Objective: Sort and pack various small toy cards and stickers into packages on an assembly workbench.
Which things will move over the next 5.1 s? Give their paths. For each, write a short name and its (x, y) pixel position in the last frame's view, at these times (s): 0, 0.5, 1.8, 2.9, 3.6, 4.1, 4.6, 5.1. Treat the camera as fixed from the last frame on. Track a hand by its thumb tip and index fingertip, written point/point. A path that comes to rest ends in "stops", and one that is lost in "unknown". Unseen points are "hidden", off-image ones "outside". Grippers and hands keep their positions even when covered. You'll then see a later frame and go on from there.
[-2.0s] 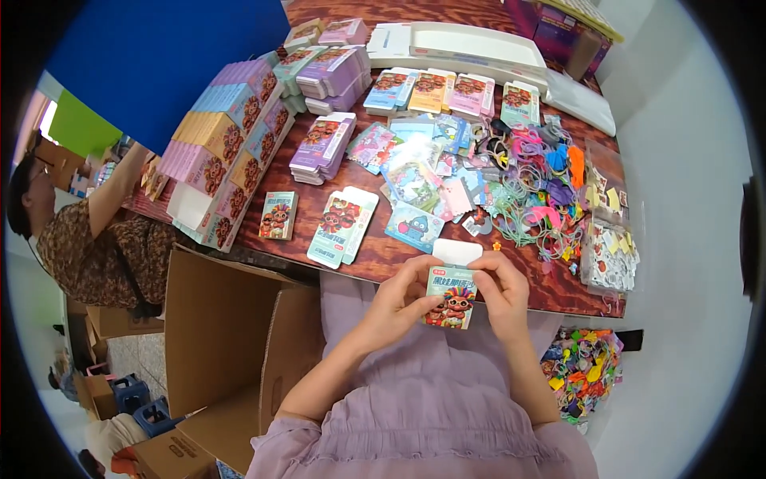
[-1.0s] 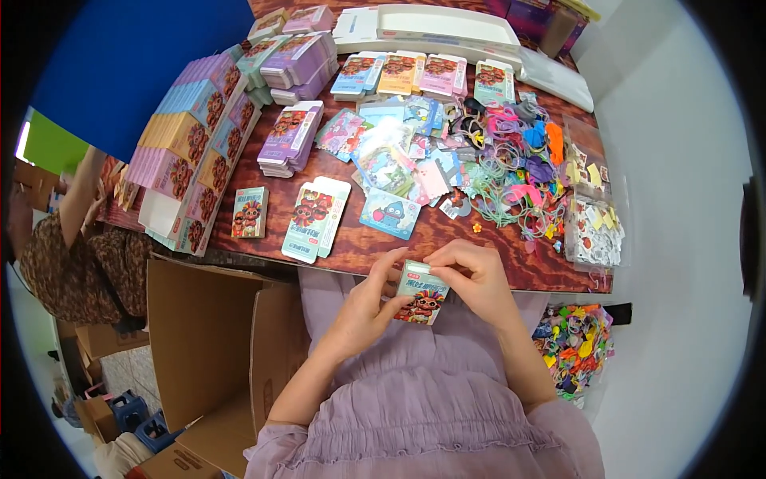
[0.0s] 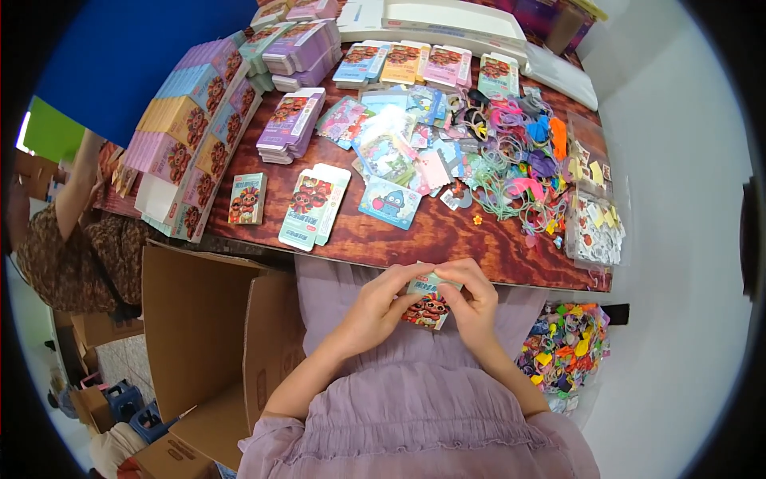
mint green toy box: (429, 302) (416, 303) (414, 271) (416, 297) (426, 302) (428, 281) (407, 275) (410, 275)
left hand: (415, 299)/(426, 266) (411, 292)/(415, 265) (419, 281)/(409, 251) (424, 302)/(421, 288) (434, 305)/(431, 279) (432, 303)/(412, 246) (400, 297)/(398, 245) (399, 298)/(401, 246)
right hand: (439, 288)/(435, 276) (431, 283)/(426, 272) (418, 262)/(416, 245) (427, 277)/(424, 270) (434, 285)/(436, 279) (442, 261)/(439, 252) (432, 278)/(424, 248) (427, 275)/(424, 244)

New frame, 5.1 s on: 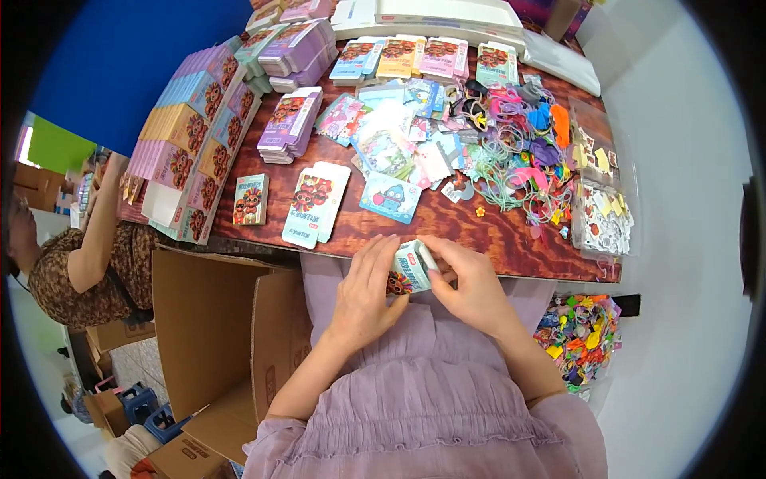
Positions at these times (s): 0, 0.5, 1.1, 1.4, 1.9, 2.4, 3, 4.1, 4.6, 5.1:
mint green toy box: (408, 269) (407, 273) (401, 264) (404, 259) (393, 259) (244, 187) (246, 194) stops
mint green toy box: (309, 206) (309, 206) (309, 206) (309, 206) (309, 206) (309, 206) (363, 199) (402, 284) (423, 272) (422, 280)
left hand: (401, 293)/(400, 241) (412, 294)/(399, 240) (412, 287)/(387, 236) (413, 280)/(381, 231) (400, 280)/(371, 227) (270, 190)/(227, 168) (370, 237)/(327, 187) (398, 282)/(416, 261) (402, 281)/(402, 242) (403, 287)/(405, 248)
right hand: (428, 269)/(423, 238) (428, 261)/(428, 251) (425, 272)/(417, 254) (430, 275)/(429, 252) (420, 273)/(415, 246) (418, 261)/(411, 252) (415, 257)/(414, 230) (408, 277)/(402, 246) (433, 254)/(437, 228) (443, 254)/(440, 243)

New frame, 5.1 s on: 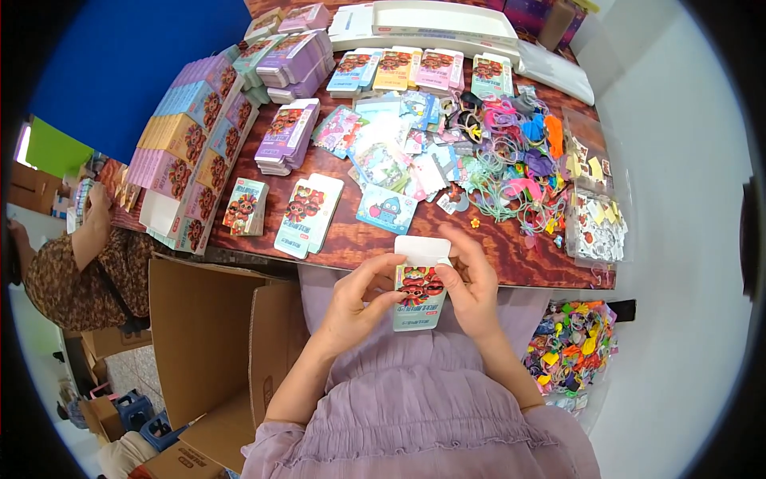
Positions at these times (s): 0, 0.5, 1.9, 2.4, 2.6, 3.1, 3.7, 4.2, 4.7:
mint green toy box: (419, 290) (417, 300) (352, 249) (370, 256) (387, 269) (389, 253) (405, 251) (487, 279) (483, 287)
blue cartoon card: (387, 208) (387, 208) (406, 208) (417, 253) (411, 264) hidden hidden hidden hidden
pale green cord with charm: hidden hidden hidden hidden hidden hidden (537, 210) (523, 221) (513, 243)
left hand: (399, 297)/(401, 259) (400, 302)/(396, 257) (366, 275)/(336, 232) (372, 283)/(359, 232) (386, 293)/(380, 241) (397, 281)/(380, 228) (405, 282)/(393, 228) (470, 315)/(496, 252) (470, 326)/(490, 265)
right hand: (439, 264)/(436, 253) (430, 270)/(430, 264) (426, 213)/(431, 207) (437, 247)/(453, 255) (416, 261)/(434, 263) (497, 207)/(499, 202) (554, 186)/(549, 190) (548, 196)/(539, 201) (546, 214)/(539, 218)

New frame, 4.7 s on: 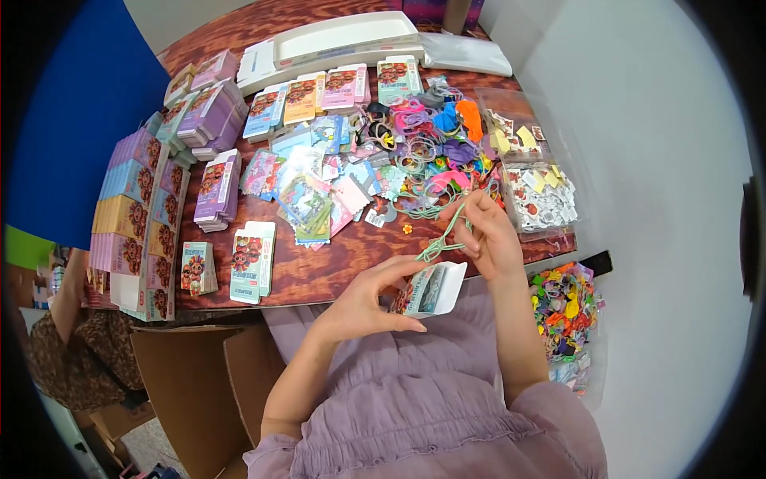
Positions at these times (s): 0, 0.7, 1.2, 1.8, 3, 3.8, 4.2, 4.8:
mint green toy box: (424, 291) (426, 309) (421, 301) (368, 263) (370, 265) (349, 272) (334, 259) (322, 258)
pale green cord with charm: (444, 239) (437, 250) (429, 248) (443, 244) (412, 247) hidden hidden hidden
left hand: (422, 331)/(429, 267) (424, 352)/(437, 282) (423, 344)/(428, 274) (368, 305)/(375, 246) (377, 286)/(347, 250) (368, 293)/(333, 255) (357, 279)/(316, 245) (348, 271)/(303, 243)
right hand: (472, 201)/(466, 207) (438, 223)/(437, 231) (443, 224)/(439, 230) (438, 225)/(437, 229) (409, 220)/(407, 219) (358, 264)/(352, 250) (447, 239)/(452, 233) (526, 179)/(531, 175)

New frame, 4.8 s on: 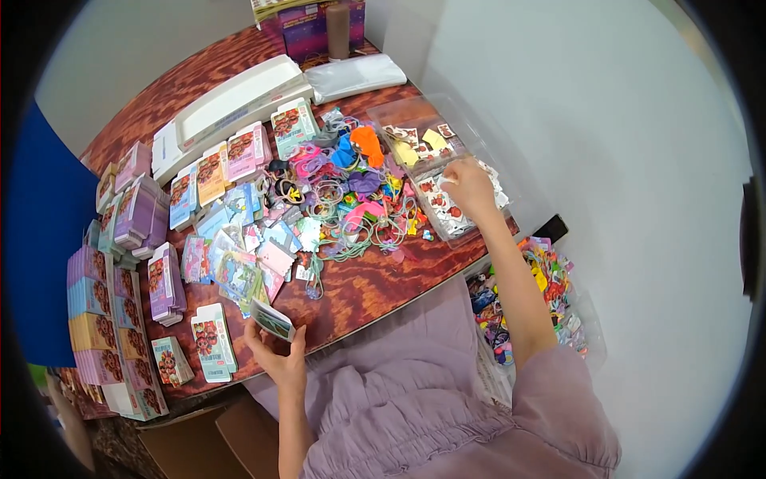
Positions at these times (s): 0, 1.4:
right hand: (447, 181)/(451, 176) (484, 190)/(475, 178)

